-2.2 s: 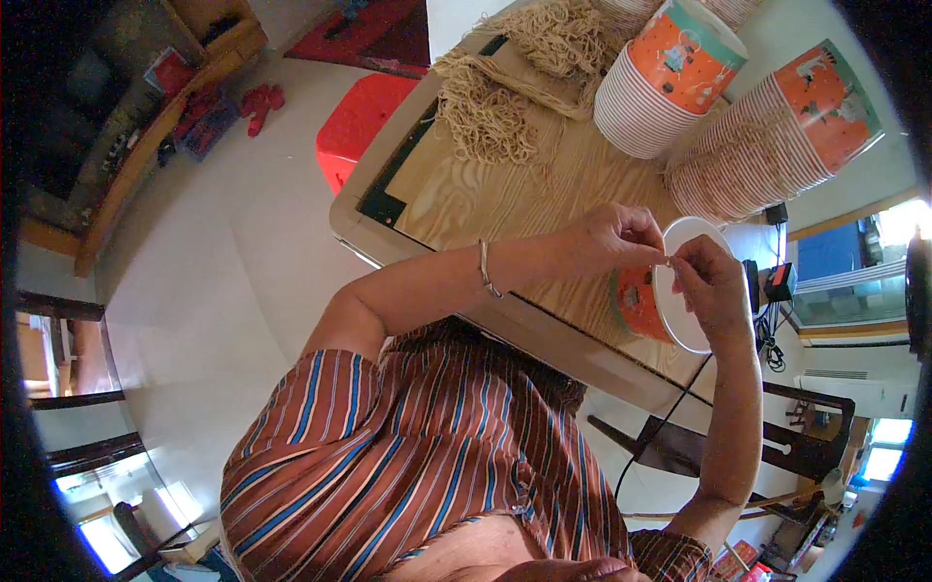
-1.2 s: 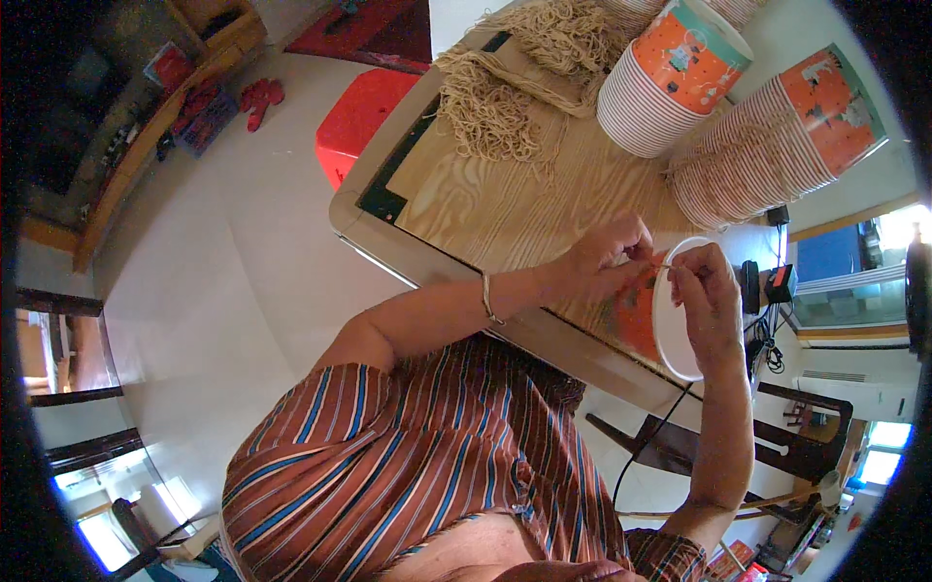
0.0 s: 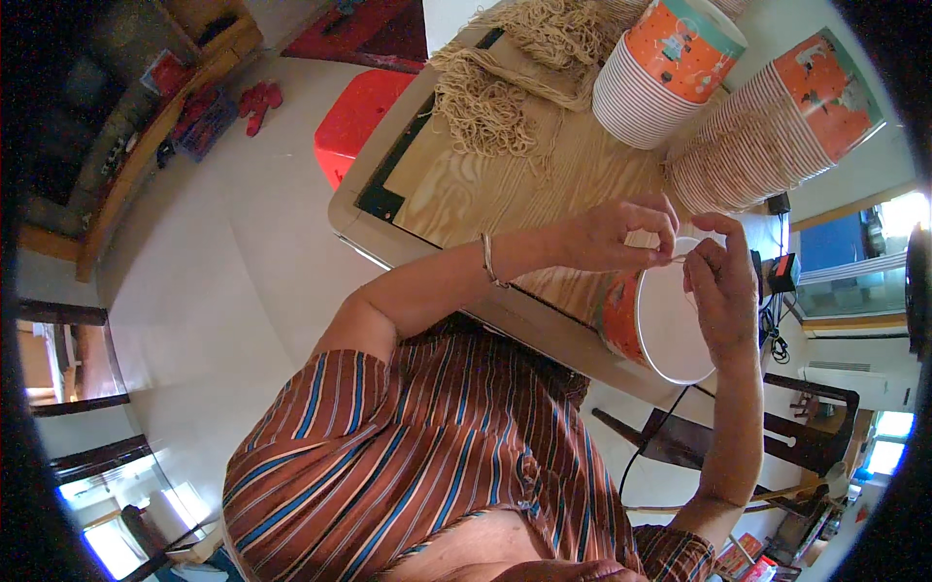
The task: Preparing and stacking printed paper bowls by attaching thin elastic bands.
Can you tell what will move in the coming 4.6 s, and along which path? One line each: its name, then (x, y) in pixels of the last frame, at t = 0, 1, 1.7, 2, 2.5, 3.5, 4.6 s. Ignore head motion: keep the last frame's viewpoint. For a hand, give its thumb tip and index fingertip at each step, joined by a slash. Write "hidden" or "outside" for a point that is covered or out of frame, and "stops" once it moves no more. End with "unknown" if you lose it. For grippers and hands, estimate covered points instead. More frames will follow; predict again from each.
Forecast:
orange printed paper bowl: (660, 313) (689, 302) (704, 319) (702, 315) (689, 324) (662, 346) hidden
thin tan elastic band: (679, 259) (685, 272) (706, 288) (716, 269) hidden hidden hidden
left hand: (664, 266)/(663, 256) (671, 292)/(669, 271) (661, 295)/(658, 285) (661, 275)/(665, 267) (652, 251)/(653, 244) (660, 263)/(656, 256) unknown
right hand: (694, 258)/(697, 225) (709, 266)/(718, 237) (748, 303)/(753, 283) (776, 281)/(769, 279) (706, 261)/(698, 265) (713, 364)/(709, 364) unknown

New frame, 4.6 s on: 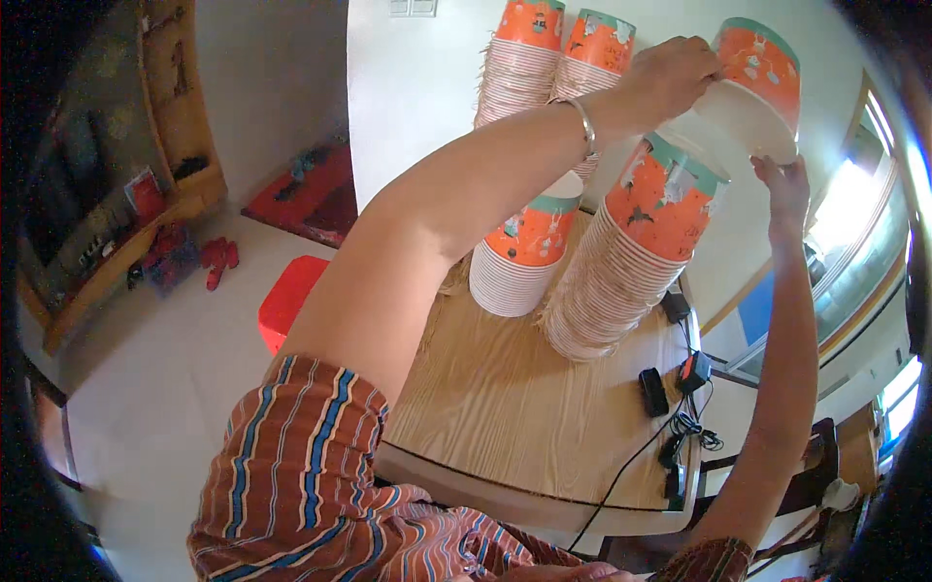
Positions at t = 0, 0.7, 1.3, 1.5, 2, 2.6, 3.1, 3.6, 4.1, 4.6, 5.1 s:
orange printed paper bowl: (748, 92) (715, 127) (703, 158) (697, 169) (691, 182) (684, 190) (681, 194) stops
orange printed paper bowl: (533, 226) (533, 226) (533, 226) (533, 226) (533, 226) (533, 226) (533, 226) (533, 226) (534, 221) (534, 220) (548, 173)
left hand: (718, 85)/(721, 77) (660, 149)/(668, 146) (636, 187)/(646, 183) (631, 205)/(644, 201) (619, 216)/(630, 210) (619, 225)/(631, 220) (615, 231)/(626, 227) (575, 197)/(586, 188) (568, 213)/(545, 154) (569, 214)/(547, 146) (581, 174)/(559, 95)
right hand: (768, 160)/(773, 152) (726, 196)/(728, 184) (717, 217)/(720, 206) (716, 221)/(718, 211) (711, 240)/(716, 222) (708, 238)/(711, 223) (701, 242)/(705, 219) (723, 250)/(720, 244) (630, 378)/(623, 364) (547, 388)/(538, 379) (531, 376)/(525, 362)

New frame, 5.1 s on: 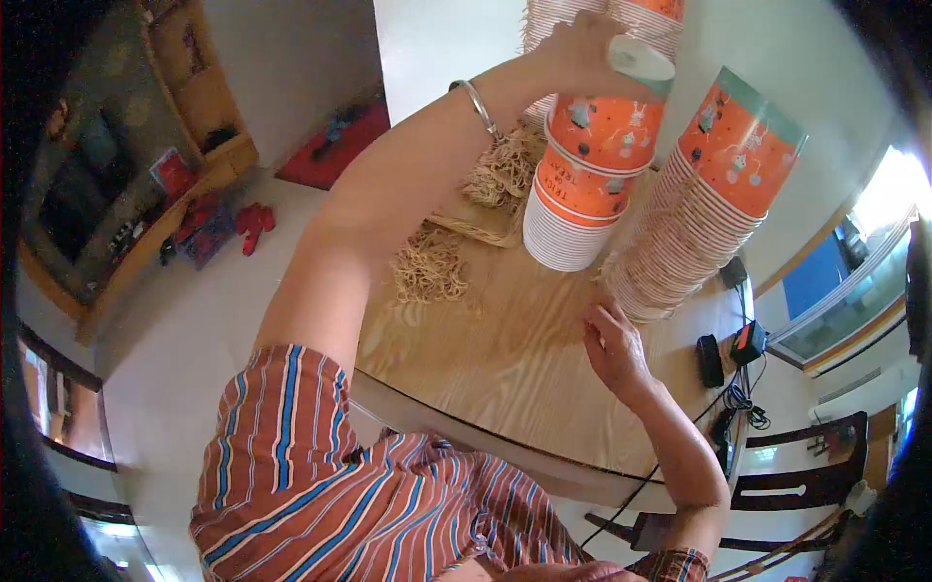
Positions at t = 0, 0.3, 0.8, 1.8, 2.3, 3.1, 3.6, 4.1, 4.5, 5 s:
orange printed paper bowl: (612, 106) (607, 62) (532, 157) (361, 288) (449, 353) (613, 368) (583, 366) stops
orange printed paper bowl: (594, 170) (598, 135) (560, 253) (560, 265) (537, 248) (533, 258) stops
left hand: (646, 111)/(614, 29) (668, 55)/outside (503, 134)/(463, 67) (276, 293)/(316, 272) (346, 323)/(405, 313) (386, 321)/(386, 312) (412, 307)/(408, 296) (419, 353)/(414, 350) (408, 334)/(411, 338) (394, 341)/(397, 326)
right hand: (588, 334)/(583, 318) (588, 320)/(584, 311) (578, 271)/(560, 253) (551, 299)/(552, 286) (525, 292)/(525, 264) (665, 348)/(672, 325) (664, 335)/(670, 331) (461, 423)/(461, 414) (439, 365)/(439, 370) (460, 320)/(461, 319)

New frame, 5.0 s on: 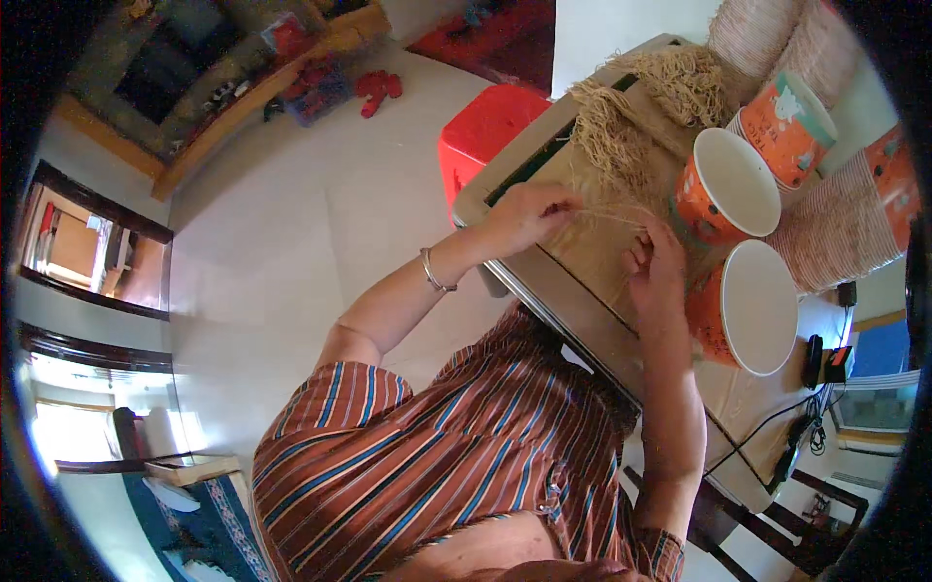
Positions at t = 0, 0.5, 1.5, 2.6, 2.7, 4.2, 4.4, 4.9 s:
thin tan elastic band: (606, 214) (601, 198) (690, 290) (736, 285) (739, 285) (733, 308) (728, 306) (716, 335)
left hand: (573, 220)/(579, 205) (542, 165)/(545, 164) (681, 261)/(681, 258) (712, 209)/(705, 221) (706, 180)/(700, 194) (749, 281)/(740, 273) (737, 256)/(737, 250) (712, 297)/(721, 249)
right hand: (647, 220)/(646, 220) (660, 235)/(659, 235) (701, 312)/(699, 310) (747, 377)/(745, 380) (759, 385)/(757, 387) (750, 291)/(748, 298) (745, 291)/(741, 298) (733, 288)/(728, 298)

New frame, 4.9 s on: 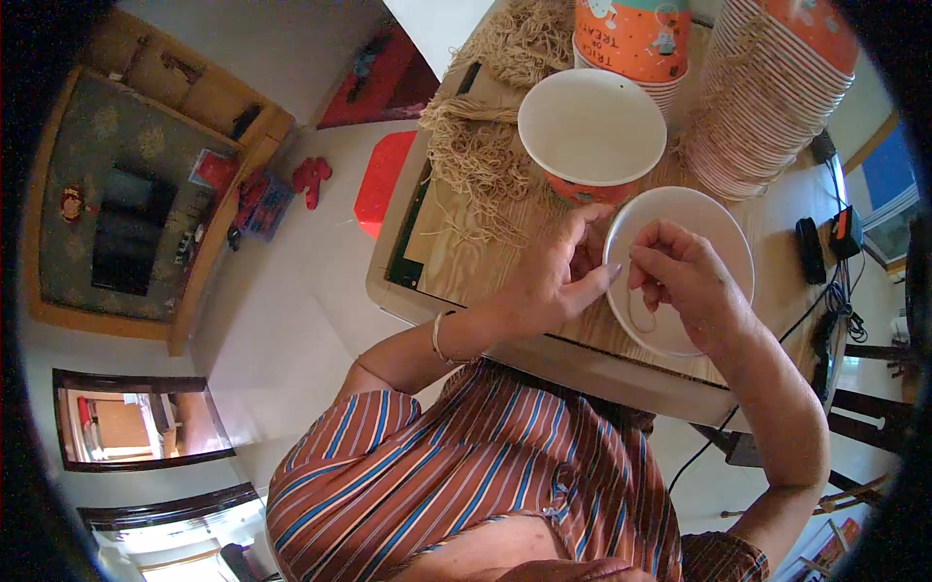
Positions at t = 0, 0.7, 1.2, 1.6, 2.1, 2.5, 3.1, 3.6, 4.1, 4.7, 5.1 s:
left hand: (615, 271)/(608, 210) (599, 253)/(606, 230) (598, 250)/(604, 230) (597, 251)/(604, 232) (596, 252)/(604, 236) (598, 255)/(602, 239) (598, 253)/(602, 234) (597, 252)/(601, 233) (594, 243)/(601, 223) (595, 243)/(605, 227) (593, 247)/(601, 230)
right hand: (637, 248)/(637, 262) (633, 251)/(630, 263) (633, 253)/(633, 266) (633, 250)/(634, 259) (637, 250)/(639, 263) (635, 249)/(640, 259) (633, 245)/(636, 256) (631, 240)/(626, 254) (628, 234)/(622, 251) (622, 231)/(623, 245) (620, 230)/(621, 242)

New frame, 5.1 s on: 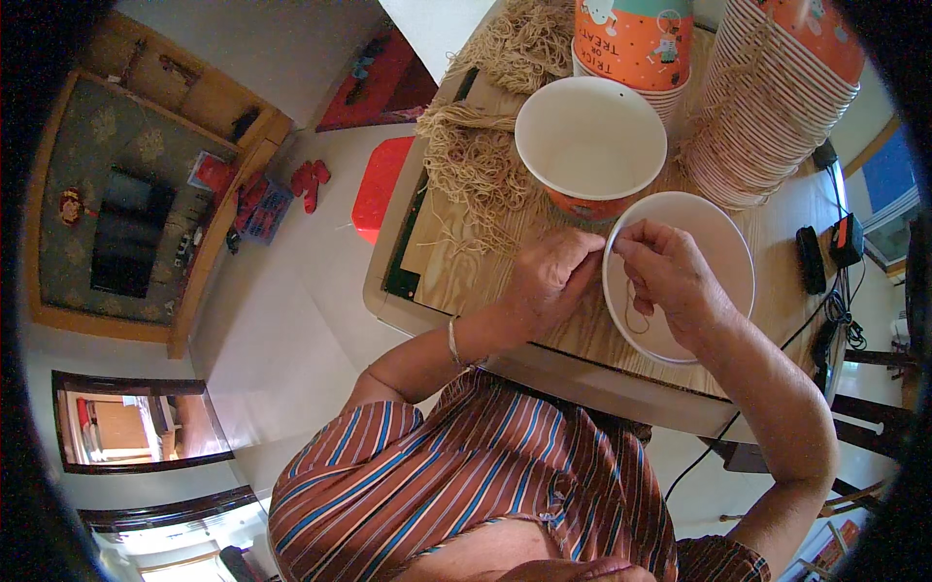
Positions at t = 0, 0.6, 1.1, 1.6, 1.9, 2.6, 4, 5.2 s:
orange printed paper bowl: (679, 278) (681, 284) (664, 295) (669, 282) (670, 281) (678, 292) (684, 296) (687, 293)
thin tan elastic band: (631, 308) (616, 271) (623, 304) (620, 272) (628, 280) (645, 300) (635, 277) (642, 276)
left hand: (590, 260)/(598, 244) (574, 248)/(585, 240) (633, 259)/(633, 246) (652, 252)/(658, 245) (660, 254)/(670, 244) (622, 318)/(641, 315) (626, 278)/(621, 269) (631, 279)/(636, 269)
right hand: (617, 244)/(618, 255) (619, 262)/(619, 273) (636, 286)/(633, 283) (642, 303)/(624, 264) (642, 296)/(647, 261) (648, 268)/(650, 294) (644, 280)/(648, 277) (647, 281)/(651, 284)

